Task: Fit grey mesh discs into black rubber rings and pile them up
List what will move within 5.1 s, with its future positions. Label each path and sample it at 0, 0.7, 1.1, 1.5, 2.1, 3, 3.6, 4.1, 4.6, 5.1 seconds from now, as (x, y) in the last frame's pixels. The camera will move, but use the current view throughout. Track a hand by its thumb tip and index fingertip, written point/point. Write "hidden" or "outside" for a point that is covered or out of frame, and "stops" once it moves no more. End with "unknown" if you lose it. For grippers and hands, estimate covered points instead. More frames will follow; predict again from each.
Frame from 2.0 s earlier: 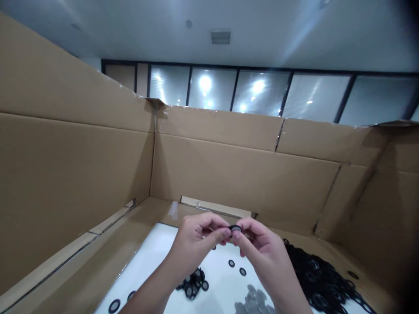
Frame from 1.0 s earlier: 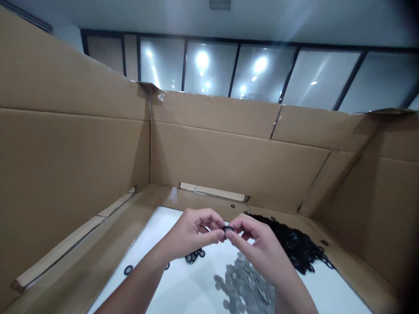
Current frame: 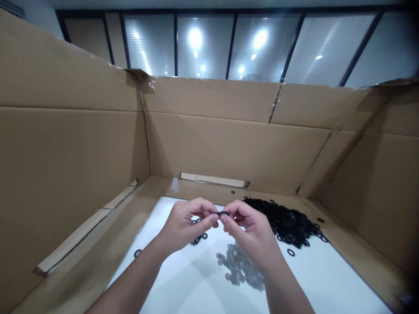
black rubber ring with grey mesh insert: (222, 214) (220, 202) (216, 200) (218, 196) (220, 198) (216, 195) (215, 194) (217, 194) (218, 196) (218, 198)
left hand: (216, 216)/(216, 218) (214, 202)/(214, 204) (212, 202)/(211, 204) (214, 200)/(213, 198) (214, 199)/(213, 201) (213, 197)/(211, 198) (213, 195)/(212, 195) (214, 195)/(211, 195) (215, 198)/(213, 199) (214, 200)/(210, 203)
right hand: (223, 214)/(223, 222) (221, 202)/(220, 211) (216, 201)/(215, 209) (217, 195)/(218, 199) (219, 198)/(218, 205) (216, 195)/(215, 199) (215, 194)/(216, 199) (216, 194)/(216, 197) (218, 198)/(218, 201) (217, 198)/(219, 204)

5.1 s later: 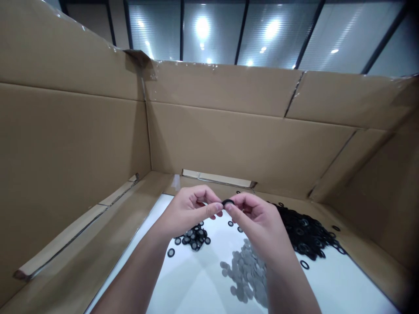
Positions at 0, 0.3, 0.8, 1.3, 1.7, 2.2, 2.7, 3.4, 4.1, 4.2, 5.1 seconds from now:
black rubber ring with grey mesh insert: (228, 203) (229, 207) (227, 212) (231, 198) (232, 200) (230, 208) (229, 202) (229, 201) (236, 202) stops
left hand: (223, 206)/(218, 209) (226, 209)/(219, 212) (225, 214)/(222, 217) (225, 201)/(224, 201) (224, 202)/(222, 205) (226, 210)/(225, 209) (224, 203)/(222, 204) (224, 201)/(224, 200) (229, 203)/(230, 203) (228, 204)/(227, 201) (226, 205)/(226, 205)
right hand: (227, 203)/(228, 210) (228, 207)/(230, 217) (226, 214)/(229, 224) (230, 199)/(230, 205) (231, 200)/(230, 209) (231, 211)/(231, 219) (228, 205)/(229, 212) (227, 203)/(227, 208) (236, 204)/(235, 210) (236, 202)/(234, 208) (236, 201)/(237, 211)

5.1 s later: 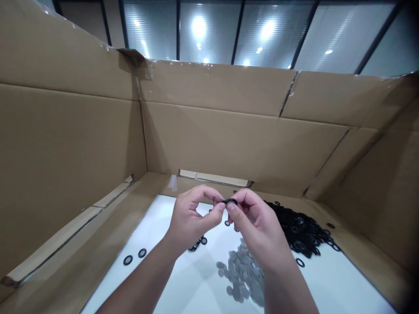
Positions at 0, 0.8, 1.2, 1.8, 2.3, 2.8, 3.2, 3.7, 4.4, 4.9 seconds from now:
black rubber ring with grey mesh insert: (230, 202) (225, 197) (231, 202) (226, 212) (229, 208) (224, 204) (223, 199) (228, 197) (222, 197) (221, 200)
left hand: (220, 205)/(220, 205) (220, 198)/(219, 197) (222, 202)/(223, 200) (219, 214)/(215, 223) (221, 211)/(220, 217) (219, 203)/(218, 205) (220, 201)/(219, 204) (222, 198)/(221, 197) (219, 194)/(219, 196) (221, 204)/(218, 203)
right hand: (229, 201)/(231, 211) (225, 198)/(224, 205) (231, 202)/(229, 210) (225, 209)/(227, 220) (228, 209)/(230, 220) (227, 203)/(226, 212) (225, 200)/(225, 206) (230, 199)/(231, 207) (226, 203)/(222, 188) (222, 204)/(223, 196)

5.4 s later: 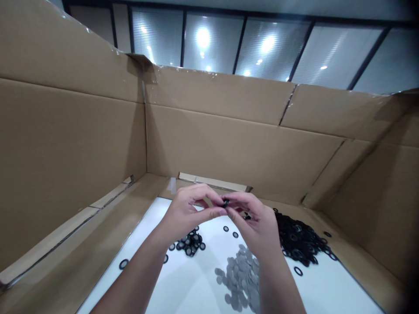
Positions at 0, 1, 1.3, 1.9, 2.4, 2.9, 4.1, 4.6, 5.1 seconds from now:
black rubber ring with grey mesh insert: (225, 203) (224, 202) (218, 204) (215, 204) (218, 214) (220, 205) stops
left hand: (226, 211)/(224, 207) (221, 204)/(221, 197) (218, 204)/(218, 205) (214, 205)/(213, 206) (217, 220)/(213, 216) (218, 206)/(216, 209) (222, 203)/(216, 207) stops
right hand: (227, 208)/(224, 200) (226, 206)/(226, 212) (227, 207)/(222, 213) (224, 207)/(222, 215) (225, 213)/(223, 222) (224, 209)/(224, 219) (220, 211)/(214, 200) (218, 206)/(222, 201) (218, 209)/(215, 198)

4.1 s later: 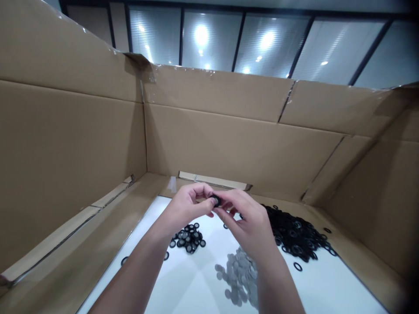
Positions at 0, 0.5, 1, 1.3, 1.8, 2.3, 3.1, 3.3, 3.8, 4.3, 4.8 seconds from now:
black rubber ring with grey mesh insert: (215, 201) (217, 201) (216, 200) (218, 200) (217, 199) (216, 198) (216, 198) (215, 197) (212, 204) (189, 228) hidden
left hand: (220, 200)/(214, 204) (218, 200)/(214, 203) (221, 200)/(217, 203) (221, 200)/(217, 203) (221, 199)/(216, 203) (220, 198)/(216, 202) (219, 198)/(215, 202) (219, 197)/(214, 201) (215, 203)/(211, 206) (190, 231)/(191, 228) (210, 243)/(215, 239)
right hand: (218, 207)/(212, 197) (216, 203)/(220, 198) (217, 206)/(214, 195) (215, 205)/(214, 195) (218, 202)/(221, 197) (214, 204)/(214, 191) (213, 202)/(212, 195) (212, 203)/(214, 190) (239, 199)/(243, 185) (272, 234)/(269, 225) (251, 232)/(254, 233)

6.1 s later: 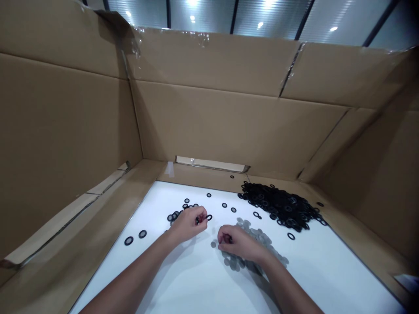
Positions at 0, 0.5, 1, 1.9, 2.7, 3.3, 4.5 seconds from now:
black rubber ring: (209, 218) (210, 221) (217, 198) (222, 174) (222, 175) (225, 175) (229, 175)
grey mesh disc: hidden (220, 241) (231, 205) (223, 175) (223, 177) (225, 177) (229, 177)
left hand: (205, 221)/(205, 222) (206, 223)/(207, 225) (215, 200)/(213, 203) (221, 176)/(221, 179) stops
right hand: (223, 246)/(221, 245) (224, 242)/(224, 241) (228, 205)/(231, 204) (226, 172)/(226, 174) (224, 178)/(223, 180) (224, 173)/(224, 182) (228, 175)/(227, 184)

